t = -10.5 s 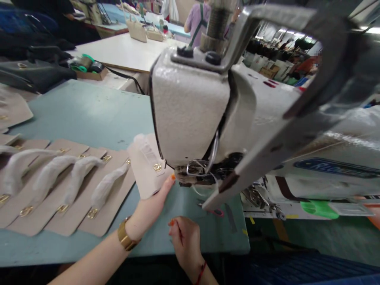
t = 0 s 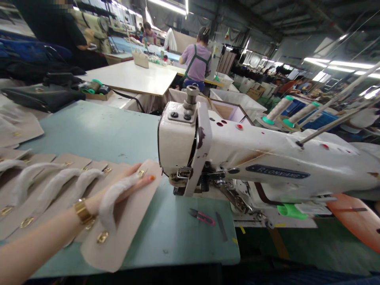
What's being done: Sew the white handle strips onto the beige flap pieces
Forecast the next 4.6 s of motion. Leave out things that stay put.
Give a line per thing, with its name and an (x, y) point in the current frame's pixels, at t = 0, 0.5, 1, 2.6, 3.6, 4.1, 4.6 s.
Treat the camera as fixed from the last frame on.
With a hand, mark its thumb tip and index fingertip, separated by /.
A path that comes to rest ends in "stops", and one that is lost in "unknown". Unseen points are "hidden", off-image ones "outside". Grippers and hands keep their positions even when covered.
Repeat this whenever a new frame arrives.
beige flap with white handle: (122, 210) (147, 157) (147, 157) (147, 157) (147, 157) hidden hidden
beige flap with white handle: (89, 187) (89, 187) (125, 238) (156, 180) (152, 175) (152, 173) (145, 173)
left hand: (153, 176)/(154, 167) (132, 161)/(131, 151) (131, 226)/(135, 227) (165, 171)/(162, 168) (157, 182)/(157, 187) (157, 181)/(151, 188) (154, 194)/(155, 200)

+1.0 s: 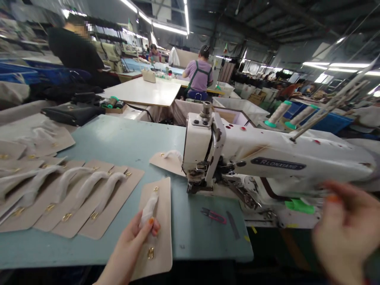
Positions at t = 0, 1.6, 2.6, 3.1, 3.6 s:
beige flap with white handle: (153, 224) (174, 178) (170, 174) (170, 172) (164, 173)
left hand: (155, 217)/(157, 219) (181, 170)/(177, 169) (173, 182)/(173, 186) (173, 180)/(168, 187) (171, 191)/(171, 198)
right hand: (287, 204)/(279, 194) (187, 186)/(180, 197) (185, 185)/(176, 201) (183, 183)/(174, 195) (183, 186)/(179, 201)

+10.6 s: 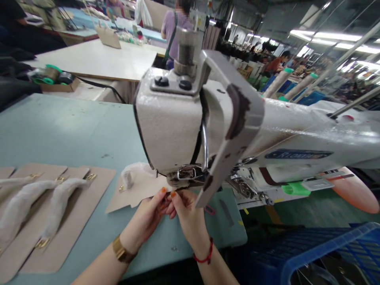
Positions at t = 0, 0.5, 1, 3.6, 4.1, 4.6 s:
beige flap with white handle: (140, 185) (133, 187) (135, 184) (145, 238) (164, 234) (163, 242)
left hand: (165, 194)/(169, 202) (169, 185)/(164, 197) (169, 181)/(163, 194) (173, 182)/(170, 178) (149, 185)/(153, 177) (163, 205)/(167, 199)
right hand: (172, 189)/(167, 203) (179, 225)/(175, 237) (177, 226)/(175, 240) (167, 195)/(171, 211) (175, 210)/(183, 222) (174, 215)/(172, 229)

